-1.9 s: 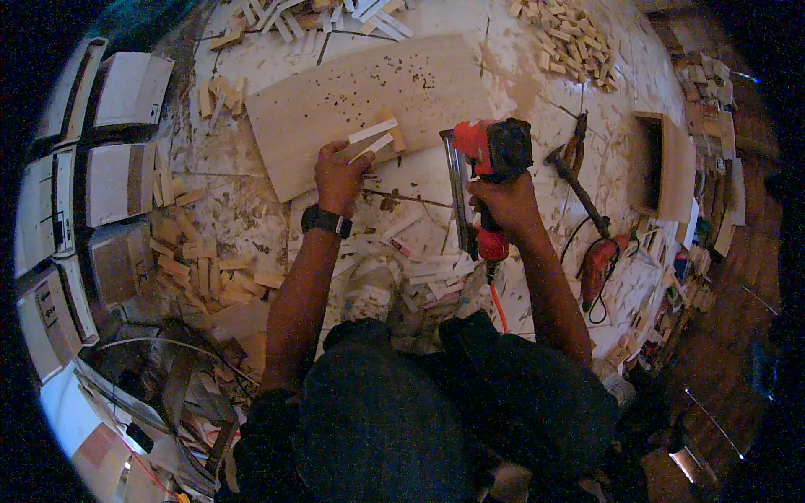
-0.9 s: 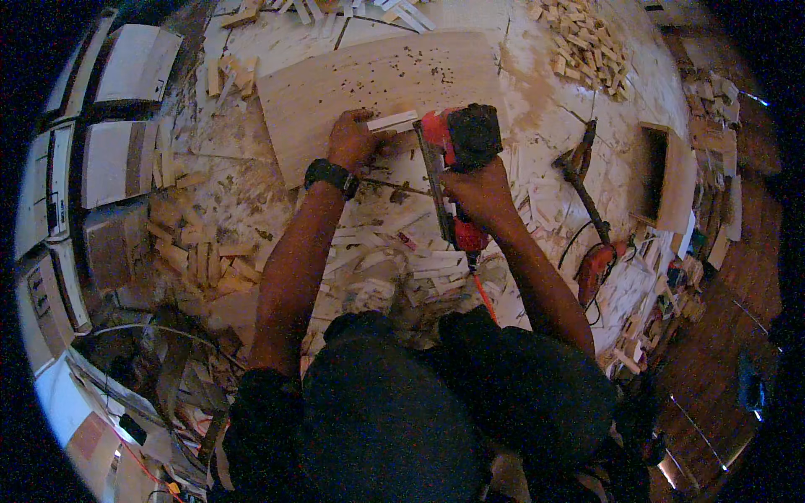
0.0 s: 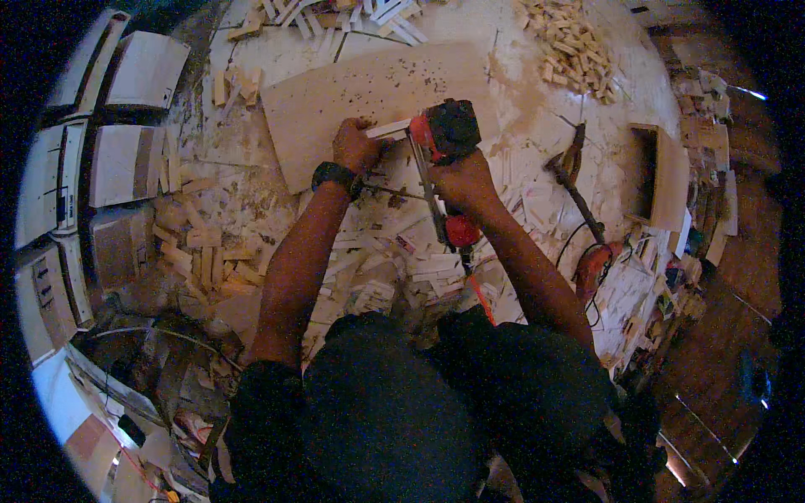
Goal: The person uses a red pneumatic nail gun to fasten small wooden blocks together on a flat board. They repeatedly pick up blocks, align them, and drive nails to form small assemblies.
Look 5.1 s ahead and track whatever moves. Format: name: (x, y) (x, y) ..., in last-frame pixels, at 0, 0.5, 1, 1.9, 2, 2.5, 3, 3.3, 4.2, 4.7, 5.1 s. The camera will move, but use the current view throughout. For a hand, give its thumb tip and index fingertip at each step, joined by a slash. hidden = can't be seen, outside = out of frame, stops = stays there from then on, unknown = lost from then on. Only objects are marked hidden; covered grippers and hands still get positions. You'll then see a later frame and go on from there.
red pneumatic nail gun: (444, 153) (528, 177) (532, 177) (531, 191) (530, 191) (518, 181) (479, 160) (466, 150) (511, 157) (521, 177) (530, 179)
wood block with two white strips: (392, 130) (372, 49) (392, 8) stops
left hand: (384, 143)/(362, 124) (384, 53)/(373, 52) (214, 177)/(206, 166) (410, 187)/(397, 174) (409, 217)/(397, 201) (408, 132)/(405, 128) (406, 130)/(406, 125) (408, 131)/(407, 125) (404, 130)/(399, 120) (430, 251)/(432, 242) (420, 213)/(416, 206)
right hand: (433, 170)/(435, 153) (512, 181)/(518, 177) (513, 184)/(522, 173) (514, 201)/(523, 190) (513, 201)/(521, 189) (499, 194)/(506, 182) (466, 178)/(470, 164) (452, 164)/(455, 151) (492, 167)/(499, 158) (500, 189)/(506, 179) (507, 187)/(516, 176)

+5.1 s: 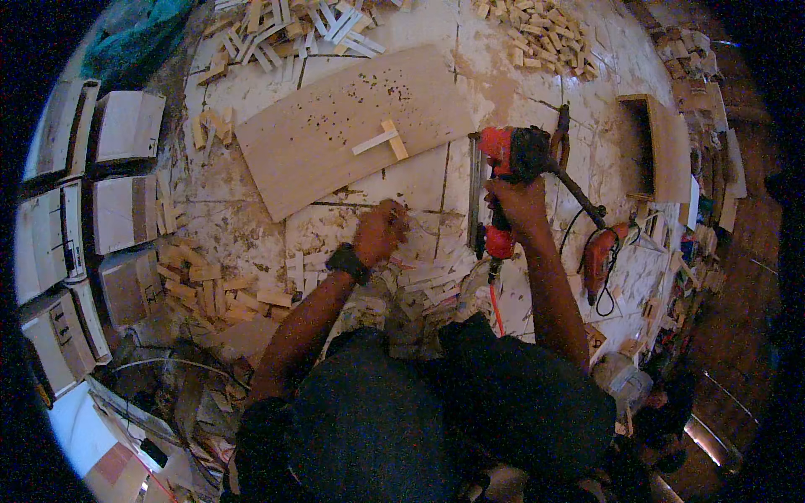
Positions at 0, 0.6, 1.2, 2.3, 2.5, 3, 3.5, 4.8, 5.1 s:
red pneumatic nail gun: (509, 172) (477, 172) (440, 175) (434, 167) (430, 167) (503, 166) (518, 171) (525, 181) (527, 183)
small wooden block: (395, 140) (395, 140) (395, 140) (395, 140) (395, 140) (393, 136) (343, 40) stops
thin white strip: (374, 142) (374, 142) (374, 142) (374, 142) (374, 142) (372, 136) (366, 42) stops
thin white strip: (400, 218) (382, 150) (380, 152) (381, 151) (381, 151) (379, 146) (360, 49) stops
left hand: (405, 224)/(401, 217) (365, 165)/(342, 154) (367, 164)/(347, 153) (367, 161)/(348, 151) (364, 162)/(344, 151) (369, 152)/(362, 152) (213, 174)/(203, 177) (417, 227)/(416, 216) (441, 273)/(437, 261)
right hand: (486, 185)/(495, 172) (461, 187)/(466, 176) (430, 193)/(431, 172) (424, 184)/(424, 168) (416, 186)/(418, 164) (483, 179)/(492, 169) (500, 184)/(509, 163) (506, 191)/(514, 183) (506, 194)/(511, 181)

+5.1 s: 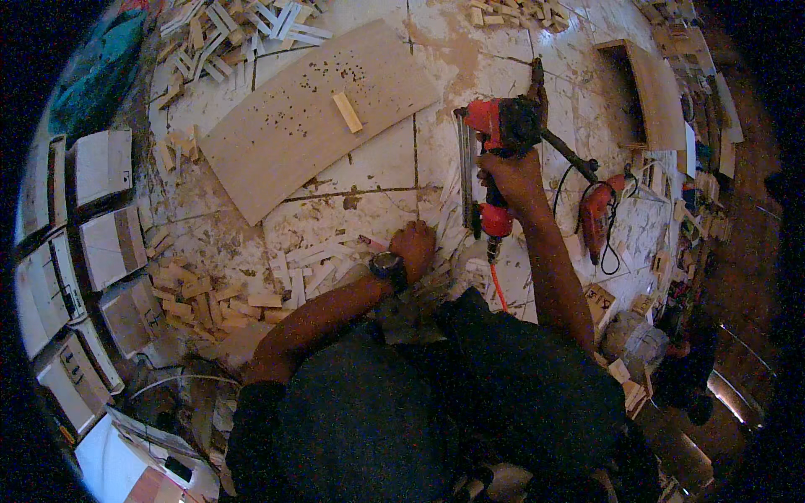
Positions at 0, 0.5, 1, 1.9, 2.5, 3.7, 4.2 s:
red pneumatic nail gun: (501, 145) (489, 138) (448, 128) (388, 125) (388, 123) (512, 142) (489, 134)
thin white strip: hidden (328, 163) (332, 112) stops
left hand: (431, 249)/(425, 238) (342, 161)/(339, 166) (324, 118)/(324, 128) (332, 119)/(330, 125) (333, 117)/(331, 126) (435, 203)/(431, 187) (374, 165)/(372, 166)
right hand: (480, 159)/(484, 145) (468, 154)/(475, 143) (431, 149)/(437, 139) (376, 146)/(375, 129) (375, 144)/(379, 131) (490, 152)/(498, 141) (466, 151)/(475, 140)

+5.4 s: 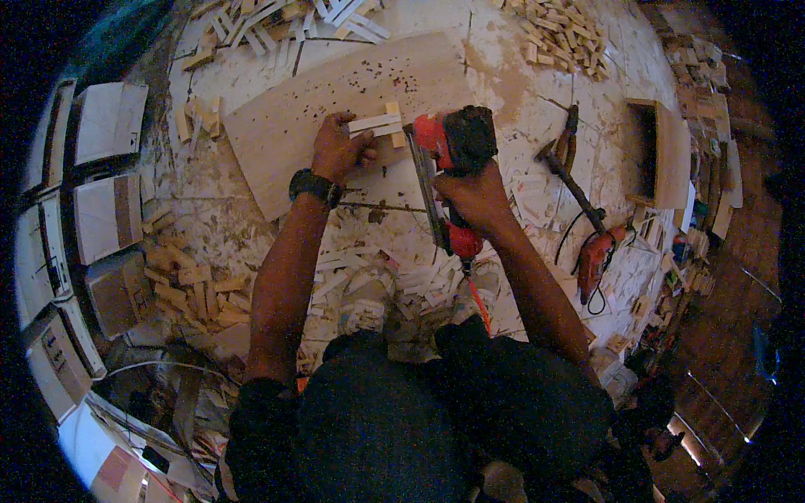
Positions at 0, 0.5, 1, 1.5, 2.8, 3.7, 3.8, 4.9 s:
red pneumatic nail gun: (453, 161) (436, 155) (438, 151) (526, 178) (507, 181) (506, 194) stops
small wooden block: (395, 124) (395, 124) (395, 124) (356, 48) hidden hidden hidden hidden
thin white strip: (374, 122) (374, 122) (374, 122) (334, 49) hidden hidden hidden hidden
thin white strip: (380, 131) (377, 131) (381, 129) (348, 55) hidden hidden hidden hidden
small wooden block: hidden hidden hidden hidden hidden (157, 225) (155, 227) (192, 214)
left hand: (368, 135)/(352, 116) (369, 133)/(354, 116) (365, 128)/(350, 106) (345, 72)/(335, 66) (181, 212)/(147, 224) (179, 237)/(162, 232) (179, 234)/(162, 225) (215, 223)/(208, 207)
right hand: (433, 167)/(440, 162) (419, 175)/(423, 166) (424, 171)/(431, 158) (504, 186)/(513, 173) (488, 195)/(496, 178) (488, 205)/(493, 188) stops

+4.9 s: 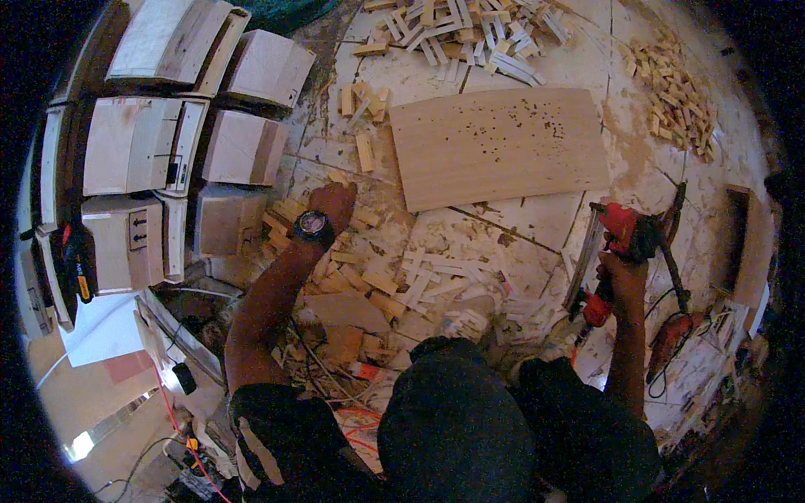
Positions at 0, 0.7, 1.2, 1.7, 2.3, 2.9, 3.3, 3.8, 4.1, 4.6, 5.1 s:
red pneumatic nail gun: (620, 249) (622, 250) (630, 257) (637, 268) (652, 278) (586, 260) (570, 261) (565, 261) (563, 263) (638, 262) (664, 306)
flat plywood board: (501, 146) (501, 146) (507, 144) (516, 194) stops
small wooden block: (337, 180) (498, 168) (536, 224) (536, 224) (536, 224) (536, 224) (536, 224) (536, 224) (536, 224) (540, 221) (565, 202)
thin white strip: hidden hidden hidden hidden hidden (523, 216) (526, 218) (527, 217) (525, 218) (532, 215) (554, 198)
left hand: (348, 198)/(345, 182) (488, 180)/(482, 176) (520, 137)/(493, 94) (542, 192)/(545, 165) (555, 290)/(563, 281) (516, 217)/(512, 211) (520, 219)/(517, 214) (524, 220)/(521, 215) (524, 222)/(519, 215) (531, 215)/(529, 212) (537, 202)/(537, 189)
right hand: (603, 254)/(610, 238) (605, 255)/(615, 242) (610, 263)/(618, 255) (620, 273)/(629, 261) (634, 281)/(642, 270) (570, 275)/(578, 255) (555, 276)/(562, 259) (550, 273)/(556, 256) (548, 272)/(554, 256) (615, 268)/(627, 259) (648, 312)/(657, 307)

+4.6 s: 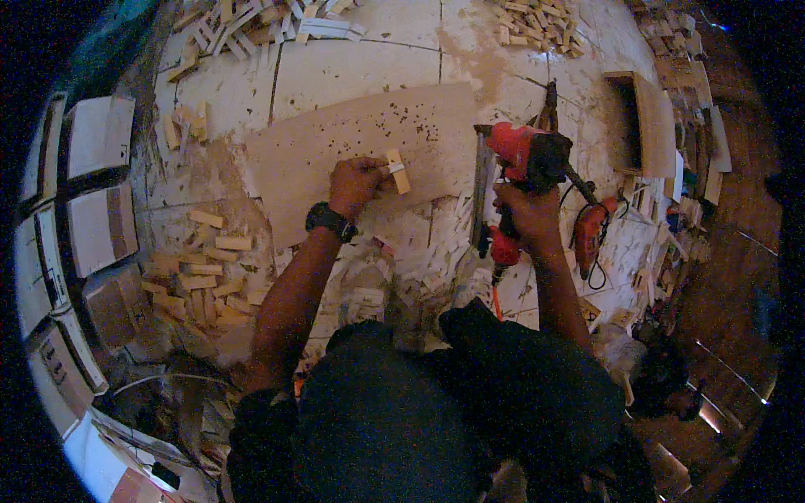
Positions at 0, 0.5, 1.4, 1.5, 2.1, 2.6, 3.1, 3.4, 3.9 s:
red pneumatic nail gun: (521, 175) (569, 207) (532, 207) (528, 203) (489, 181) (470, 173) (468, 178) (508, 168) (529, 181)
small wooden block: (398, 171) (418, 142) (418, 142) (418, 142) (418, 142) (418, 142) (418, 142) (419, 140) hidden
thin white strip: (387, 169) (405, 142) (402, 147) (402, 147) (402, 147) (402, 147) (402, 147) (403, 146) (278, 31)
thin white strip: hidden hidden (409, 158) (408, 159) (409, 157) (407, 158) (408, 156) (408, 155) (287, 34)
left hand: (388, 169)/(386, 166) (389, 153)/(385, 141) (395, 174)/(393, 176) (393, 174)/(390, 176) (394, 170)/(392, 176) (391, 170)/(388, 170) (392, 169)/(392, 172) (392, 168)/(392, 171) (293, 61)/(293, 47)
right hand: (497, 190)/(507, 176) (552, 219)/(561, 211) (520, 225)/(524, 211) (515, 222)/(520, 206) (478, 204)/(479, 181) (460, 191)/(459, 178) (458, 195)/(455, 180) (492, 190)/(495, 179) (514, 197)/(521, 181)

